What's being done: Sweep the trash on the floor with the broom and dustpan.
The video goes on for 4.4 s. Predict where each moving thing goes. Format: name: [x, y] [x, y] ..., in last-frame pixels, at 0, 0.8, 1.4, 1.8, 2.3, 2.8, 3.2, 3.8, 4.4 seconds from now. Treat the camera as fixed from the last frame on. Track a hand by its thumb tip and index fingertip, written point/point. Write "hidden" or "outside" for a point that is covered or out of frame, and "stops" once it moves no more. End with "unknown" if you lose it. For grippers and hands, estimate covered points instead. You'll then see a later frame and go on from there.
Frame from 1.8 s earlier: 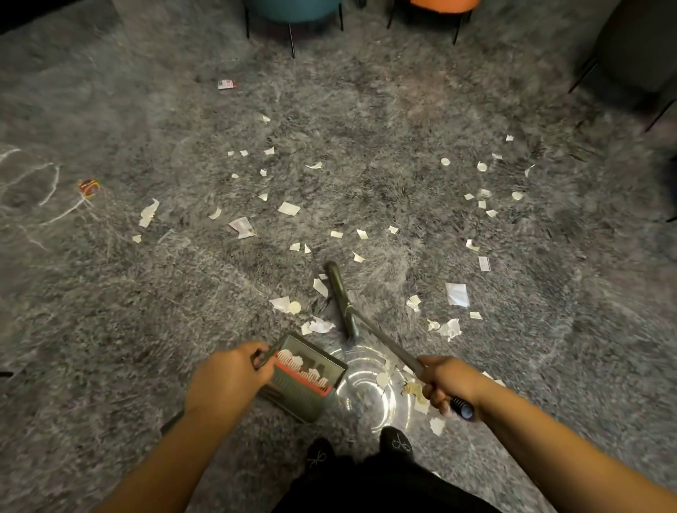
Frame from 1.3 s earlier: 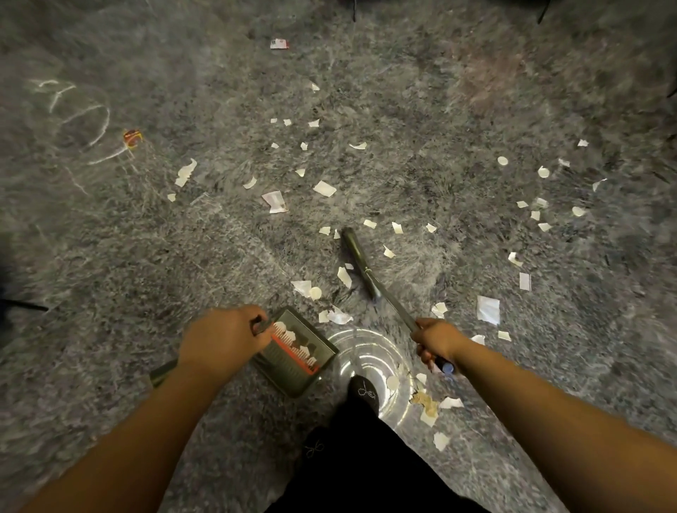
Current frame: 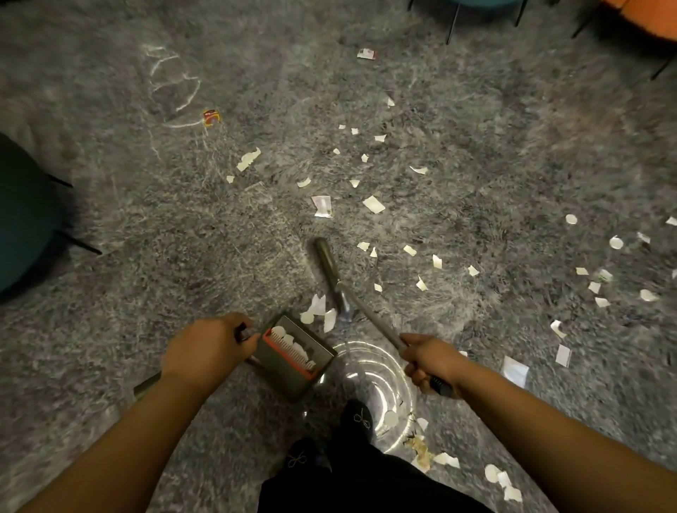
dark green broom: [347, 292] [293, 329] [305, 288] [264, 220] [213, 131] [211, 64] [196, 35] [182, 52] [141, 59]
green dustpan with orange comb: [291, 355] [270, 358] [265, 341] [202, 258] [144, 160] [144, 88] [132, 72] [117, 49] [114, 59]
left hand: [257, 331]/[248, 319] [250, 340]/[243, 331] [214, 332]/[204, 321] [163, 259]/[152, 254] [105, 155]/[99, 157] [106, 76]/[98, 75] [99, 47]/[95, 52] [102, 31]/[98, 37] [97, 44]/[94, 46]
right hand: [405, 352]/[391, 333] [366, 371]/[355, 353] [374, 339]/[368, 322] [327, 264]/[326, 253] [260, 164]/[267, 161] [248, 85]/[252, 86] [227, 59]/[224, 54] [207, 72]/[201, 72] [180, 65]/[173, 61]

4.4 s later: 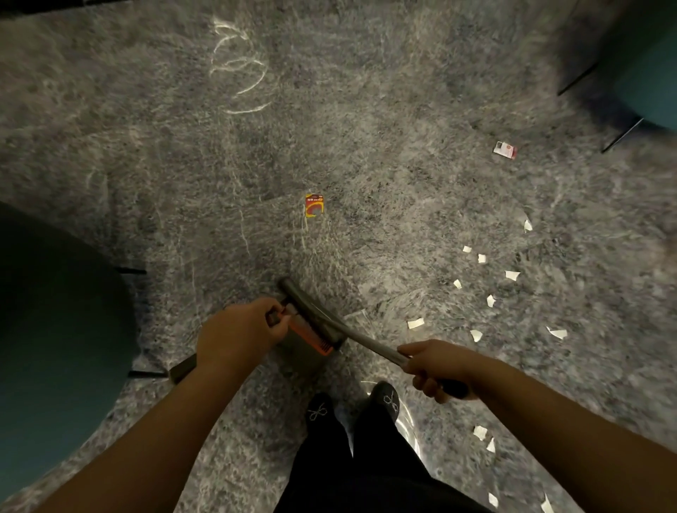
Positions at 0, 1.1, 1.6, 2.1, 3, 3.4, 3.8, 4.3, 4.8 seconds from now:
dark green broom: [338, 327] [353, 154] [342, 114] [283, 120] [365, 70] [471, 30] [536, 6] [586, 0] [632, 6]
green dustpan with orange comb: [308, 343] [287, 179] [276, 133] [253, 108] [326, 63] [430, 19] outside outside outside
red and yellow wrapper: [314, 205] [314, 205] [314, 205] [287, 221] [329, 177] [388, 144] [427, 129] [459, 121] [473, 126]
left hand: [288, 316]/[277, 305] [255, 173]/[244, 167] [245, 99]/[237, 97] [239, 74]/[233, 76] [310, 40]/[307, 39] outside outside outside outside
right hand: [406, 367]/[393, 352] [399, 198]/[400, 194] [379, 150]/[374, 142] [327, 144]/[318, 136] [386, 117]/[389, 124] [484, 79]/[483, 80] [537, 49]/[540, 48] [573, 30]/[570, 40] [628, 30]/[625, 34]

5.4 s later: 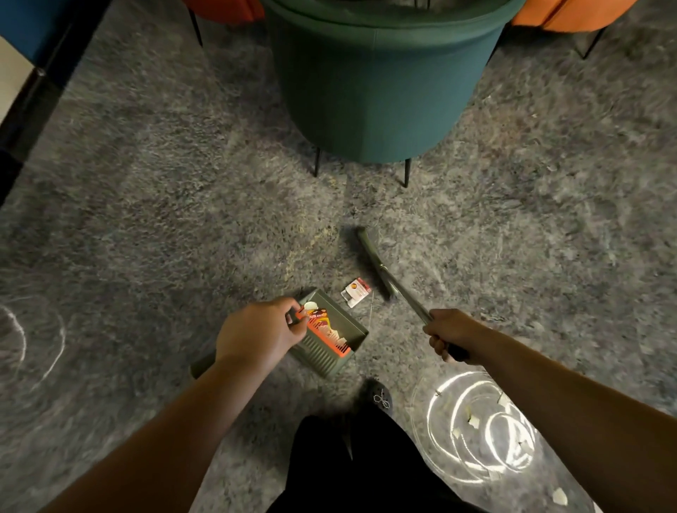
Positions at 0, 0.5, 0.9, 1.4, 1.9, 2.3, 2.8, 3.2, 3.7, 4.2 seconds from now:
dark green broom: [388, 274] [355, 309] [368, 312] [410, 340] [544, 383] [609, 391] [580, 364] [553, 354] [613, 428] outside
green dustpan with orange comb: [327, 334] [332, 336] [339, 342] [348, 354] [457, 376] [508, 365] [544, 357] [536, 356] [535, 364] [594, 436]
red and yellow wrapper: [320, 319] [319, 306] [334, 319] [354, 336] hidden hidden hidden hidden hidden hidden
small white and red packet: [357, 292] [333, 323] [329, 325] [350, 316] [415, 333] [426, 332] [428, 331] [433, 332] [439, 333] [463, 380]
left hand: [305, 317]/[294, 310] [320, 308]/[307, 297] [327, 306]/[313, 297] [334, 344]/[329, 326] [437, 342]/[437, 326] [524, 335]/[517, 319] [574, 325]/[563, 309] [561, 315]/[551, 302] [546, 329]/[547, 318] [628, 413]/[629, 402]
right hand: [426, 330]/[423, 328] [412, 356]/[408, 353] [432, 375]/[437, 367] [457, 447]/[454, 429] [557, 497]/[562, 468] [619, 493]/[617, 467] [585, 448]/[575, 429] [592, 477]/[580, 447] outside outside

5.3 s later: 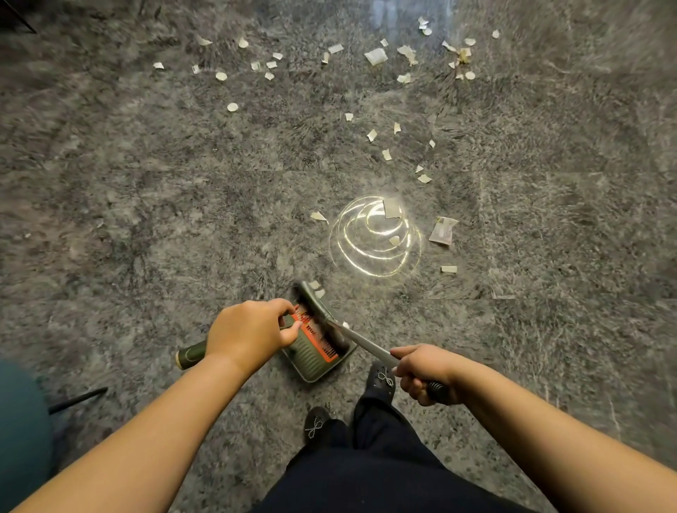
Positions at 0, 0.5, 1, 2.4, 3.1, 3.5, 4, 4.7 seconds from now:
dark green broom: [341, 328] [341, 320] [340, 319] [267, 309] [258, 328] [258, 345] [256, 339] [327, 310]
green dustpan with orange comb: [316, 343] [308, 353] [287, 362] [222, 371] [225, 385] [225, 390] [226, 394] [290, 344]
left hand: [299, 318]/[291, 306] [269, 350]/[263, 337] [261, 355]/[253, 344] [193, 354]/[185, 353] [196, 367]/[188, 367] [199, 388]/[192, 385] [198, 387]/[192, 385] [265, 343]/[258, 326]
right hand: [401, 373]/[386, 349] [418, 373]/[401, 349] [390, 374]/[370, 358] [329, 332]/[315, 319] [335, 374]/[320, 347] [324, 381]/[308, 373] [337, 384]/[319, 357] [396, 381]/[381, 350]

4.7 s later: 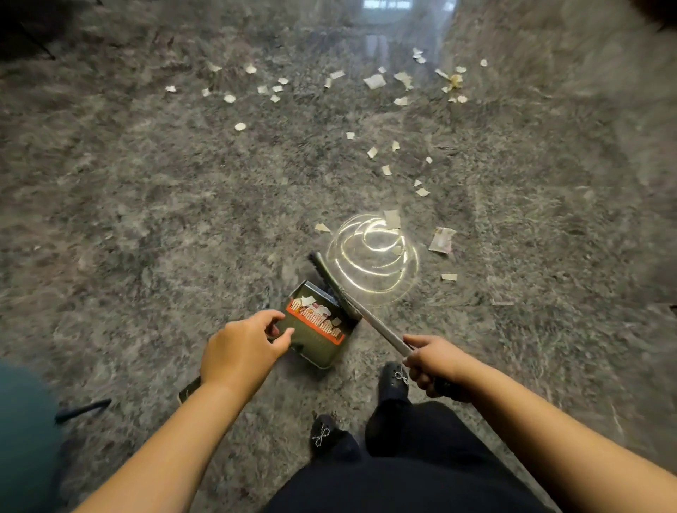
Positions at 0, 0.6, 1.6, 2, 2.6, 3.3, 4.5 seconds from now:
dark green broom: [347, 298] [530, 226] [482, 193] [432, 166] [356, 161] [406, 108] [437, 159]
green dustpan with orange comb: [316, 326] [454, 244] [461, 212] [417, 194] [346, 180] [394, 125] [429, 167]
pale pink wrapper: [442, 240] hidden [439, 209] [398, 168] [383, 151] [429, 118] [458, 115]
left hand: [294, 325]/[286, 310] [427, 229]/[418, 218] [443, 206]/[431, 200] [382, 187]/[375, 182] [321, 182]/[313, 178] [381, 132]/[369, 133] [414, 161]/[398, 164]
right hand: [414, 361]/[398, 335] [568, 294]/[562, 284] [508, 238]/[506, 225] [471, 208]/[460, 199] [411, 182]/[396, 176] [456, 111]/[443, 116] [500, 150]/[480, 154]

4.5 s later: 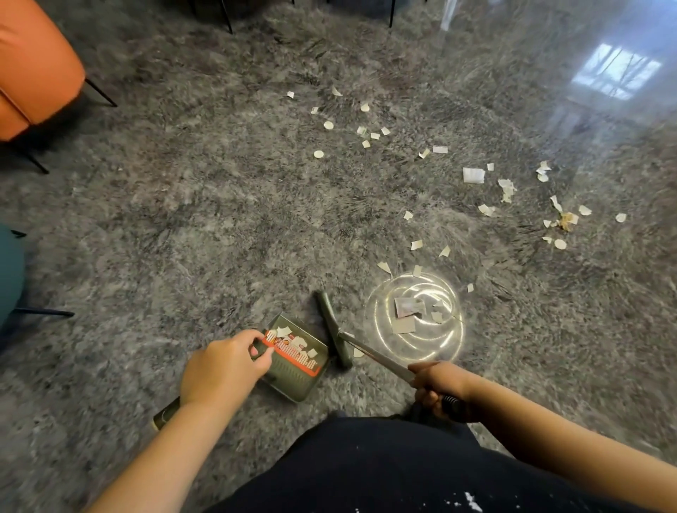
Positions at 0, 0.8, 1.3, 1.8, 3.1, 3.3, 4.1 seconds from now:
dark green broom: [349, 340] [488, 256] [476, 260] [410, 339] [515, 240] [520, 236] [544, 272]
green dustpan with orange comb: [291, 359] [442, 284] [440, 289] [362, 378] [504, 262] [531, 248] [551, 279]
pale pink wrapper: [408, 307] [507, 253] [475, 253] stops
left hand: [271, 344]/[262, 332] [412, 294]/[399, 284] [402, 299]/[388, 291] [317, 401]/[301, 397] [471, 281]/[454, 282] [498, 270]/[483, 271] [527, 291]/[509, 289]
right hand: [417, 385]/[405, 366] [554, 296]/[536, 290] [550, 294]/[530, 283] [493, 355]/[476, 346] [602, 268]/[596, 272] [613, 262]/[601, 265] [656, 296]/[627, 293]

